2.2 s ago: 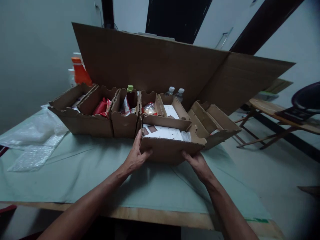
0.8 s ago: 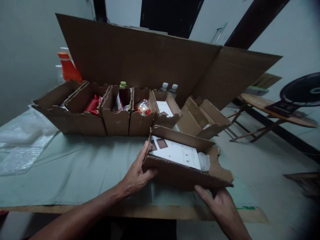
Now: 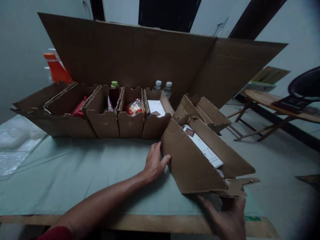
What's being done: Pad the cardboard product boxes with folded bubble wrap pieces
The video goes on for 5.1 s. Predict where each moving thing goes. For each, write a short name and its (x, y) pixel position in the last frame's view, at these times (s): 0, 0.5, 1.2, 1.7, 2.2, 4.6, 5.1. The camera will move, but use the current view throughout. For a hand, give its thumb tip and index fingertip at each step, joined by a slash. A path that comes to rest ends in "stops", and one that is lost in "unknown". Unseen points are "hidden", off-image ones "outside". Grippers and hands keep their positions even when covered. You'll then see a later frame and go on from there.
cardboard box with white carton: (202, 159) (199, 145) (185, 120) (180, 114) stops
cardboard box with white carton: (157, 114) (157, 114) (157, 114) (157, 114) (154, 110) (138, 136) (138, 133)
left hand: (169, 154)/(163, 140) (181, 169)/(174, 151) (178, 167)/(176, 156) (177, 168)/(176, 157) (176, 176)/(176, 161) (112, 157)/(107, 141) (110, 157)/(103, 138)

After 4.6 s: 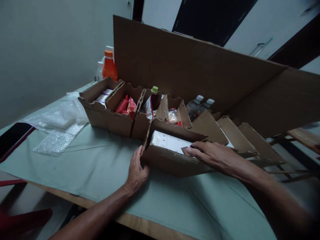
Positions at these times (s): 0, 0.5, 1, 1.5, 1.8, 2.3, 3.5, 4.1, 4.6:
bubble wrap strip: (54, 142) (54, 142) (54, 142) (59, 129) (47, 135) (118, 182) (159, 195) (166, 196) (158, 197)
left hand: (146, 164)/(143, 146) (145, 164)/(141, 143) (44, 133)/(52, 127) (55, 118)/(58, 116) (55, 131)/(52, 129) (95, 168)/(103, 154) (141, 198)/(152, 183) (131, 193)/(138, 177) (114, 174)/(115, 173)

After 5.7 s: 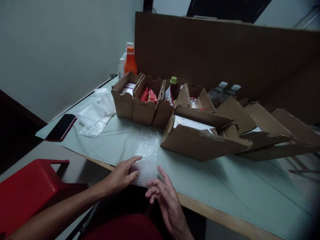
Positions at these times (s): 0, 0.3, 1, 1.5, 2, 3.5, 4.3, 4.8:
cardboard box with white carton: (200, 135) (200, 135) (200, 135) (200, 135) (200, 135) (200, 135) (200, 135) (194, 146)
bubble wrap strip: (146, 157) (145, 156) (144, 156) (144, 158) (143, 162) (228, 141) (241, 177) (241, 177)
left hand: (135, 172)/(141, 159) (136, 167)/(139, 148) (135, 167)/(138, 158) (134, 161)/(137, 153) (136, 161)/(139, 150) (165, 146)/(163, 135) (168, 150)/(167, 133) (158, 163)/(150, 141)
right hand: (160, 181)/(157, 166) (153, 190)/(147, 177) (150, 179)/(146, 171) (149, 174)/(147, 165) (149, 172)/(148, 162) (243, 135)/(237, 136) (245, 161)/(248, 152) (227, 176)/(222, 174)

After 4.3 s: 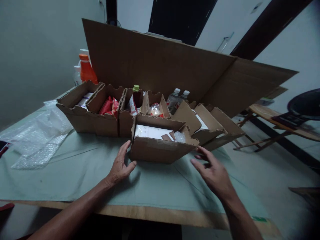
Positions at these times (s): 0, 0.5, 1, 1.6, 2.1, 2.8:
cardboard box with white carton: (161, 141) (151, 155) (167, 159) (190, 168) (188, 162) (189, 144)
left hand: (133, 161)/(130, 142) (117, 181)/(109, 157) (132, 185)/(124, 154) (152, 175)/(150, 156) (164, 183)/(167, 163) (170, 177)/(171, 154)
right hand: (193, 158)/(196, 148) (178, 179)/(176, 176) (196, 185)/(195, 174) (208, 202)/(216, 185) (202, 191)/(222, 168) (187, 172)/(192, 166)

